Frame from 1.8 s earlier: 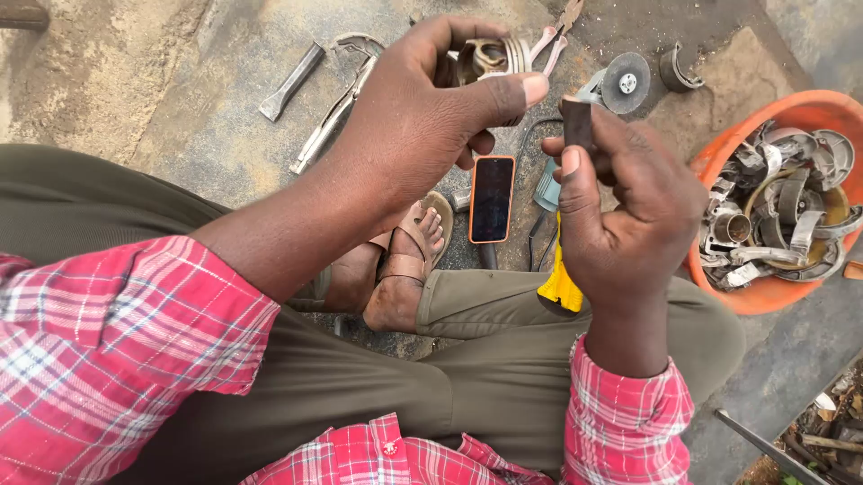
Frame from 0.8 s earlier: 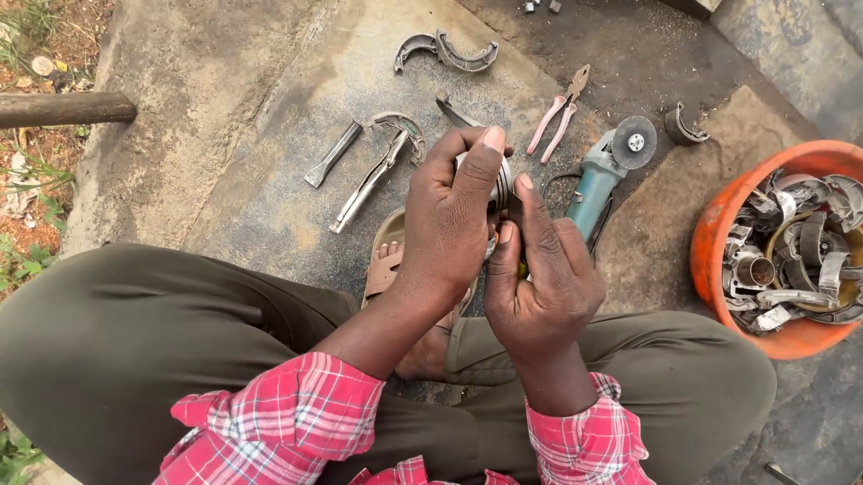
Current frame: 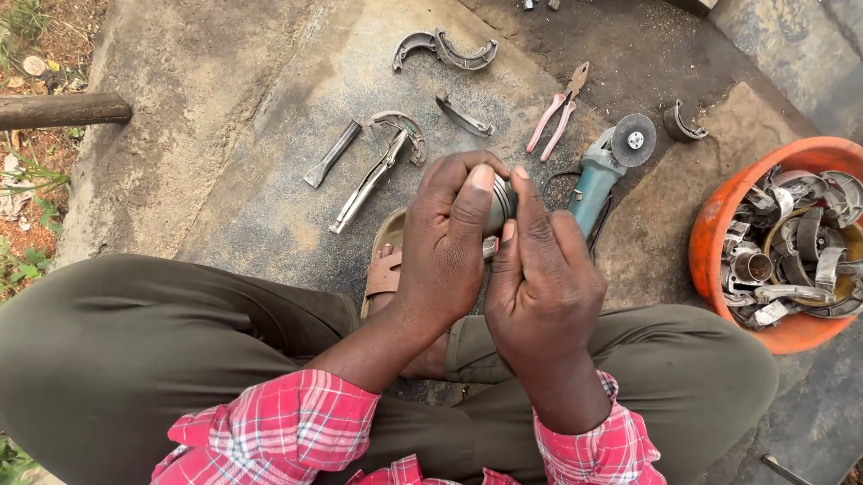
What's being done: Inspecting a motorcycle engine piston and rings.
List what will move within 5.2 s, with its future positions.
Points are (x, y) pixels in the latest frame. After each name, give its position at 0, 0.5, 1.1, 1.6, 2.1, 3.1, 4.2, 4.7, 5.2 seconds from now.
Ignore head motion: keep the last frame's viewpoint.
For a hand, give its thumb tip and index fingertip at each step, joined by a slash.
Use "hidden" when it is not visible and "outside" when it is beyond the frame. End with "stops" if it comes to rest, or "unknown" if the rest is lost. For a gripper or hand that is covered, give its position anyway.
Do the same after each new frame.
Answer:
silver engine piston with rings: (496, 202) (486, 202) (468, 182) (474, 177) (468, 183) (460, 195) (433, 202) (431, 213) (421, 201)
yellow utility knife: hidden hidden (506, 217) (520, 253) (499, 263) hidden hidden hidden hidden
left hand: (483, 176)/(497, 179) (489, 218)/(477, 154) (447, 159)/(472, 133) (483, 195)/(485, 130) (476, 200)/(479, 152) (472, 219)/(469, 156) (412, 164)/(414, 82) (391, 145)/(430, 115) (381, 126)/(438, 139)
right hand: (508, 225)/(518, 172) (508, 247)/(521, 184) (500, 233)/(517, 184) (498, 228)/(526, 192) (496, 235)/(510, 193) (495, 228)/(505, 193) (467, 244)/(470, 215) (456, 252)/(463, 212) (461, 251)/(460, 205)

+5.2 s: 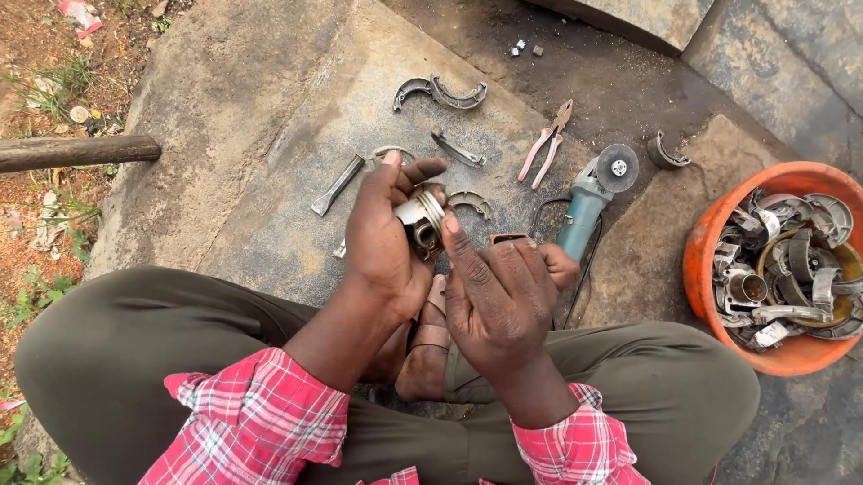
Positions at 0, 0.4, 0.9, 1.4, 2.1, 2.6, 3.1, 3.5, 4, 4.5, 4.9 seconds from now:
silver engine piston with rings: (422, 221) (429, 219) (456, 220) (458, 205) (450, 199) (455, 196) (466, 208) (450, 186) (450, 204) (441, 203) (442, 185)
left hand: (386, 156)/(436, 167) (406, 160)/(441, 200) (445, 192)/(471, 178) (459, 185)/(475, 160) (444, 185)/(458, 153) (453, 184)/(460, 134) (469, 199)/(477, 152) (435, 177)/(458, 146) (441, 190)/(464, 154) (439, 217)/(439, 149) (437, 184)/(442, 155)
right hand: (456, 263)/(451, 218) (458, 255)/(463, 216) (484, 237)/(497, 196) (493, 238)/(515, 194) (488, 244)/(507, 201) (490, 240)/(508, 197) (497, 237)/(515, 195) (484, 240)/(502, 195) (480, 239)/(494, 193) (475, 243)/(484, 199) (471, 237)/(480, 193)

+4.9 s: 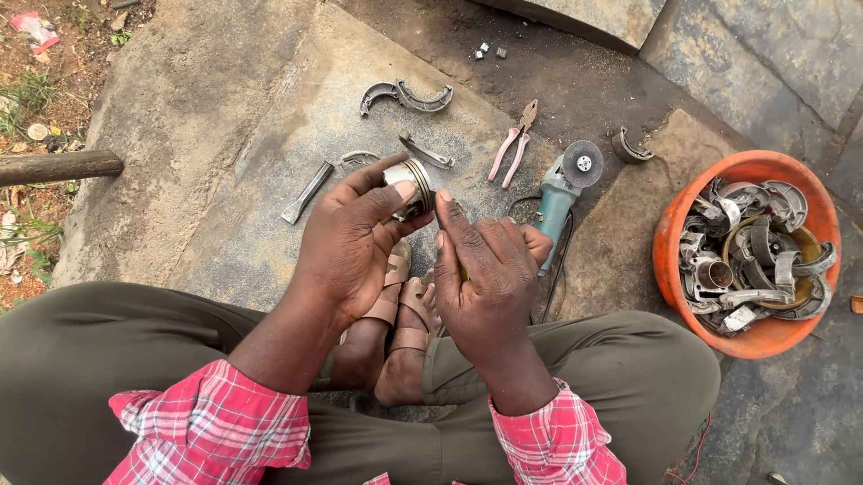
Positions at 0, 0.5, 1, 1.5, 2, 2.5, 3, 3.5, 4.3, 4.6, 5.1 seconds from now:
silver engine piston with rings: (409, 187) (426, 184) (417, 181) (410, 172) (420, 181) (433, 199) (417, 180) (430, 186) (419, 172) stops
yellow utility knife: (460, 267) (471, 258) (471, 261) (468, 262) (475, 263) (483, 263) (475, 267) (481, 262) (477, 262) hidden hidden
left hand: (402, 187)/(408, 159) (441, 213)/(429, 155) (429, 213)/(418, 151) (428, 204)/(401, 136) (439, 215)/(419, 145) (441, 229)/(445, 166) (430, 206)/(417, 155) (443, 218)/(425, 155) (428, 195)/(407, 155) (436, 212)/(412, 162) (438, 207)/(414, 155)
right hand: (436, 237)/(442, 193) (452, 224)/(457, 182) (447, 230)/(452, 185) (445, 228)/(448, 185) (451, 226)/(458, 182) (459, 227)/(466, 183) (450, 231)/(454, 188) (457, 227)/(465, 184) stops

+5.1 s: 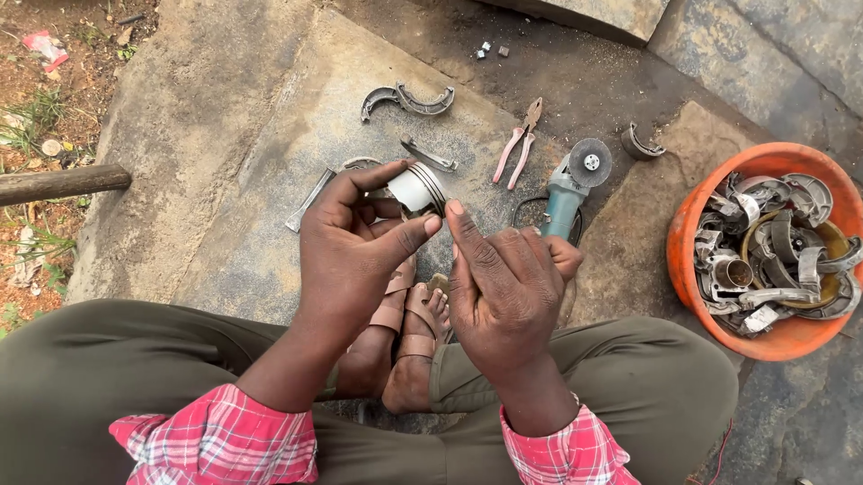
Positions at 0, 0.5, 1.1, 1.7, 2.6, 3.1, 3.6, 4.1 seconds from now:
silver engine piston with rings: (417, 190) (423, 193) (423, 196) (416, 199) (399, 190) (418, 193) (420, 199) (422, 201)
yellow utility knife: hidden hidden hidden hidden (466, 248) (507, 254) stops
left hand: (435, 220)/(409, 168) (425, 214)/(420, 158) (423, 215)/(418, 181) (408, 203)/(415, 185) (356, 174)/(402, 165) (404, 205)/(404, 148) (424, 226)/(402, 155) (445, 245)/(405, 168)
right hand: (456, 245)/(457, 199) (457, 246)/(452, 206) (466, 244)/(459, 209) (458, 243)/(454, 209) (458, 242)/(460, 215) (470, 247)/(468, 216) (473, 243)/(473, 213) (466, 245)/(466, 214)

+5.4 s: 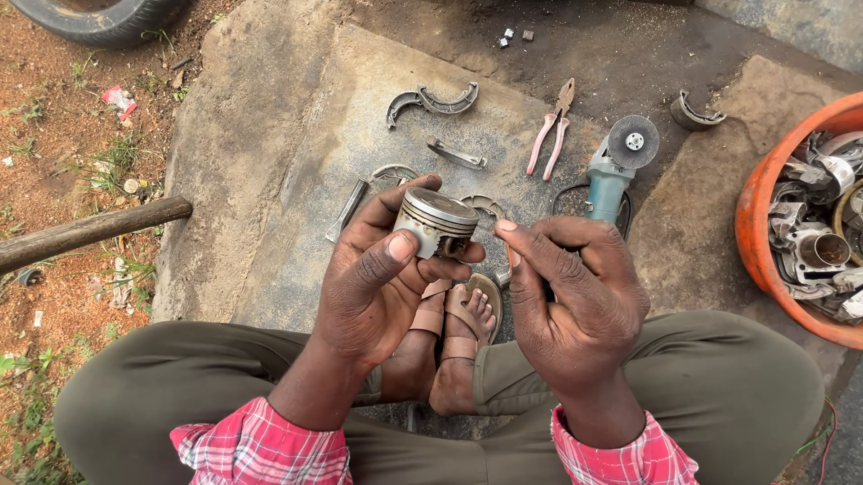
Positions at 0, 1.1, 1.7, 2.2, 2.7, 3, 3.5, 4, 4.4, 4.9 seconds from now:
silver engine piston with rings: (436, 224) (450, 230) (442, 226) (421, 212) (416, 233) (425, 244) (433, 247) (446, 269) (463, 303) (429, 307)
yellow utility knife: (545, 265) (547, 272) (541, 263) (547, 273) (522, 272) (525, 275) (484, 298) (546, 260) (533, 250) (540, 253)
left hand: (405, 237)/(432, 184) (480, 270)/(433, 196) (458, 262)/(425, 182) (384, 225)/(432, 180) (368, 220)/(431, 191) (378, 216)/(433, 198) (401, 232)/(440, 195) (429, 268)/(467, 189) (461, 296)/(494, 208) (407, 271)/(509, 223)
right hand: (513, 244)/(510, 227) (498, 255)/(495, 224) (502, 252)/(496, 221) (515, 244)/(513, 216) (490, 254)/(492, 229) (489, 252)/(494, 230) (458, 270)/(461, 250) (520, 228)/(527, 209) (501, 231)/(510, 215) (507, 224)/(523, 213)

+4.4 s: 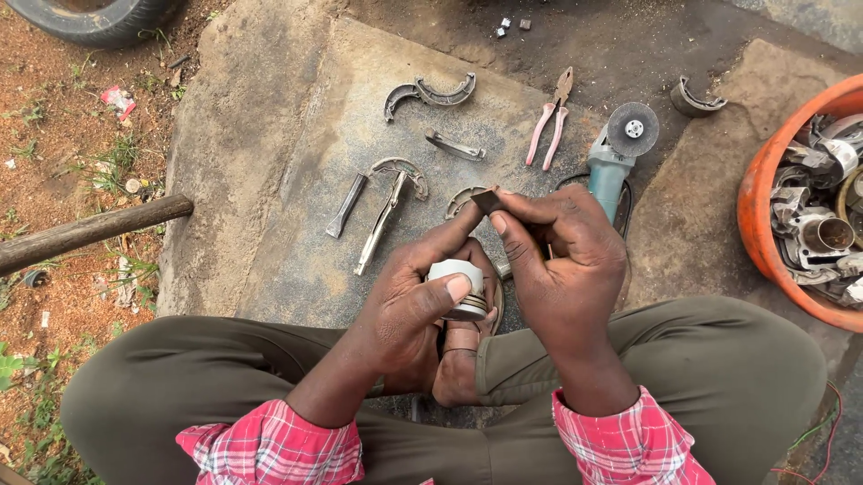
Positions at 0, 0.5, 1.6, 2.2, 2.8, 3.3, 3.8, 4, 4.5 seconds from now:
silver engine piston with rings: (458, 290) (425, 294) (460, 293) (459, 294) (458, 372) (464, 386) hidden hidden hidden
yellow utility knife: (529, 236) (536, 239) (564, 246) (543, 252) (548, 303) (524, 321) (515, 305) (514, 307) (516, 312)
left hand: (454, 282)/(490, 195) (400, 258)/(504, 210) (476, 304)/(488, 189) (475, 305)/(486, 200) (494, 389)/(518, 303) (486, 350)/(508, 333) (507, 349)/(510, 334) (478, 300)/(510, 317) (486, 317)/(518, 336)
right hand: (497, 218)/(505, 202) (503, 211)/(518, 199) (537, 213)/(547, 204) (515, 220)/(521, 206) (543, 262)/(527, 247) (487, 376)/(501, 316) (485, 368)/(499, 317) (482, 370)/(499, 317) (487, 370)/(501, 325)

